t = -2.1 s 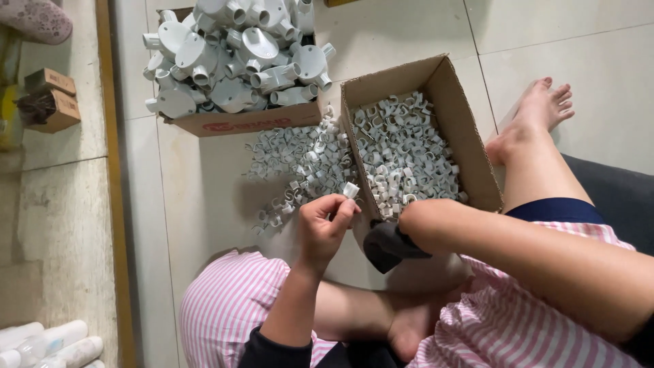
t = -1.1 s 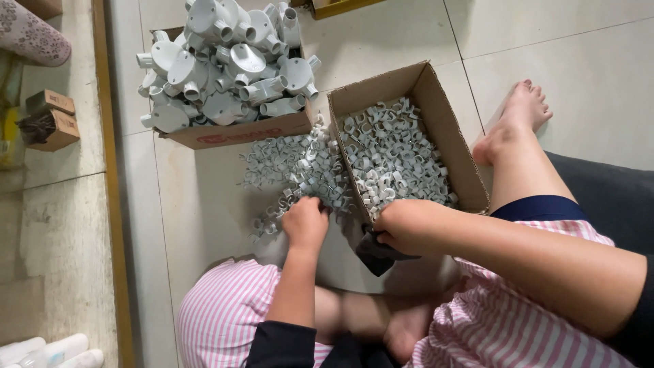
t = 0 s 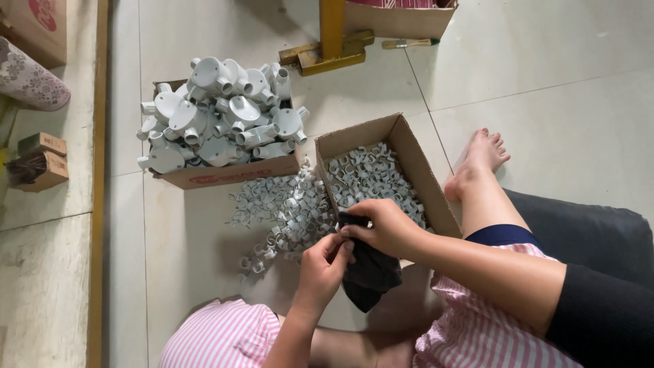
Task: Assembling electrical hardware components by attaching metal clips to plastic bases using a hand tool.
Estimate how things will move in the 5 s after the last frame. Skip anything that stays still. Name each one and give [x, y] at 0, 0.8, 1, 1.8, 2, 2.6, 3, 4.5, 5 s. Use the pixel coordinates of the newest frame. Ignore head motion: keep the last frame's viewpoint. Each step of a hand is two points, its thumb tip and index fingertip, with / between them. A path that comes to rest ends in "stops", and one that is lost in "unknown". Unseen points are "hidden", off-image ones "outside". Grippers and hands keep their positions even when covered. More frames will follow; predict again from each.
black cloth: [368, 271] [366, 264] [362, 280] [362, 293] [362, 297] [368, 274] [362, 281] [367, 281] [360, 293]
small white pipe clip: [340, 230] [329, 233] [334, 231] [354, 224] hidden hidden hidden hidden hidden
small white pipe clip: hidden hidden hidden hidden hidden [331, 245] hidden [351, 239] hidden
left hand: [349, 243]/[353, 243] [328, 243]/[324, 265] [330, 242]/[319, 266] [363, 235]/[359, 234] [331, 233]/[329, 235] [335, 253]/[334, 243] [336, 258]/[346, 251] [349, 248]/[341, 266] [370, 240]/[344, 215]
right hand: [344, 229]/[344, 223] [348, 212]/[359, 221] [344, 249]/[323, 234] [377, 304]/[378, 297] [373, 302]/[377, 296] [357, 234]/[356, 237] [349, 251]/[336, 238] [358, 246]/[372, 245] [379, 304]/[385, 295]

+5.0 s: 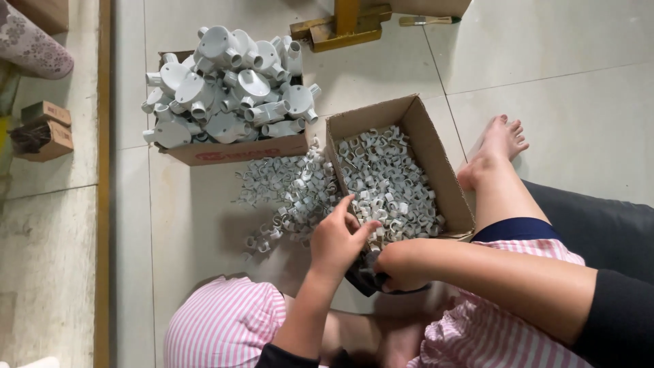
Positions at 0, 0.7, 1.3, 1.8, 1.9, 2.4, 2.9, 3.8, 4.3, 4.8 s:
black cloth: [365, 277] [374, 269] [374, 268] [372, 251] [368, 258] [375, 243] [371, 243] [366, 262] [357, 275] [281, 361]
small white pipe clip: hidden hidden [360, 235] [331, 218] [337, 218] hidden hidden hidden hidden hidden
left hand: [378, 225]/[352, 198] [313, 227]/[311, 226] [354, 232]/[356, 236] [329, 212]/[331, 209] [333, 214]/[330, 207] [346, 219]/[346, 221] [318, 220]/[323, 217] [354, 226]/[347, 221] [337, 222]/[330, 215] [305, 294]/[312, 275]
right hand: [383, 288]/[390, 280] [378, 255]/[377, 246] [364, 236]/[377, 239] [361, 201]/[350, 197] [362, 221]/[332, 206] [372, 173]/[369, 201] [374, 193]/[373, 198] [355, 221]/[337, 207] [339, 220]/[347, 223] [293, 333]/[295, 322]

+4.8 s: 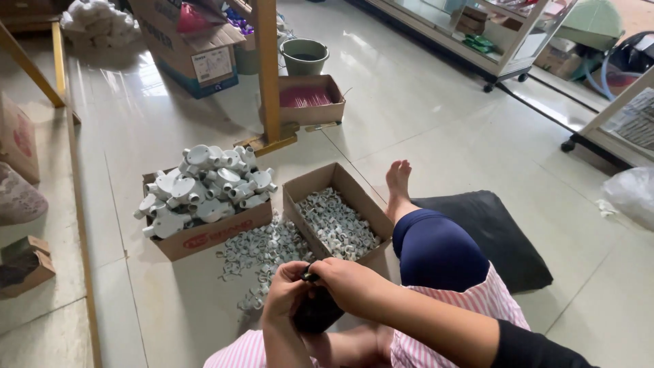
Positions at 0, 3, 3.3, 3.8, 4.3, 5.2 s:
black cloth: [317, 310] [339, 281] [354, 284] [347, 276] [339, 266] [334, 284]
small white pipe clip: hidden hidden hidden hidden [294, 267] [323, 275]
left hand: [313, 280]/[313, 269] [324, 280]/[324, 281] [350, 238]/[344, 235] [263, 308]/[246, 300] [297, 269]/[293, 264] [341, 279]/[329, 265]
right hand: [319, 283]/[316, 282] [346, 272]/[340, 272] [354, 277]/[351, 283] [356, 249]/[343, 254] [358, 240]/[344, 243] [337, 266]/[345, 278]

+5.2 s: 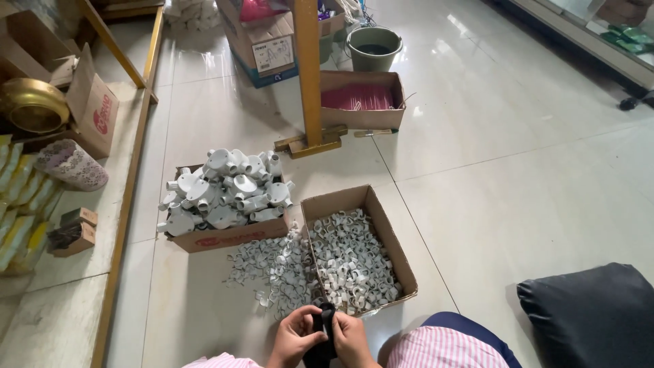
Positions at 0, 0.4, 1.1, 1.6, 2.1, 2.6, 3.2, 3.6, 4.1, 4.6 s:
small white pipe clip: [313, 321] [325, 331] [322, 319] hidden hidden hidden hidden hidden hidden hidden
left hand: [328, 335]/[321, 313] [324, 326]/[320, 320] [315, 320]/[314, 318] [315, 282]/[319, 264] [281, 326]/[282, 325] [280, 325]/[286, 325] [310, 315]/[309, 308] [315, 324]/[319, 320] [311, 319]/[315, 313] [323, 306]/[323, 307]
right hand: [331, 315]/[337, 332] [329, 312]/[344, 331] [334, 316]/[328, 328] outside [304, 363]/[314, 367] [316, 329]/[315, 345] [319, 327]/[314, 332] [317, 324]/[310, 318] [322, 319]/[316, 320] [336, 313]/[334, 328]

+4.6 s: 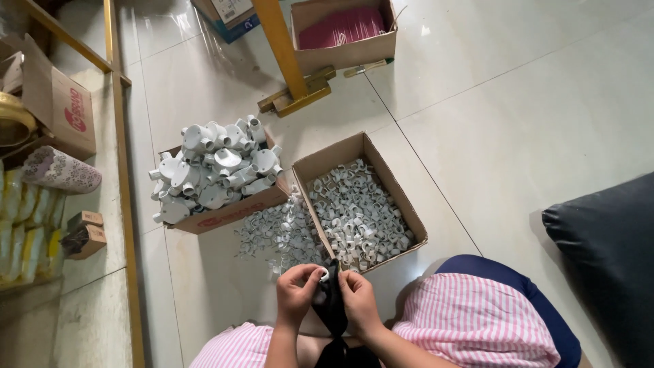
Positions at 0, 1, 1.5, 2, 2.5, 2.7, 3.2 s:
black cloth: [330, 303] [330, 298] [316, 301] [324, 299] stops
left hand: [321, 271]/[322, 272] [304, 289]/[289, 262] [299, 280]/[299, 281] [302, 286]/[301, 274] [305, 273]/[300, 278] [306, 285]/[304, 273] [313, 276]/[313, 278]
right hand: [338, 275]/[338, 289] [340, 272]/[325, 293] [321, 296]/[311, 288] [327, 287]/[325, 274] [329, 288]/[328, 269] stops

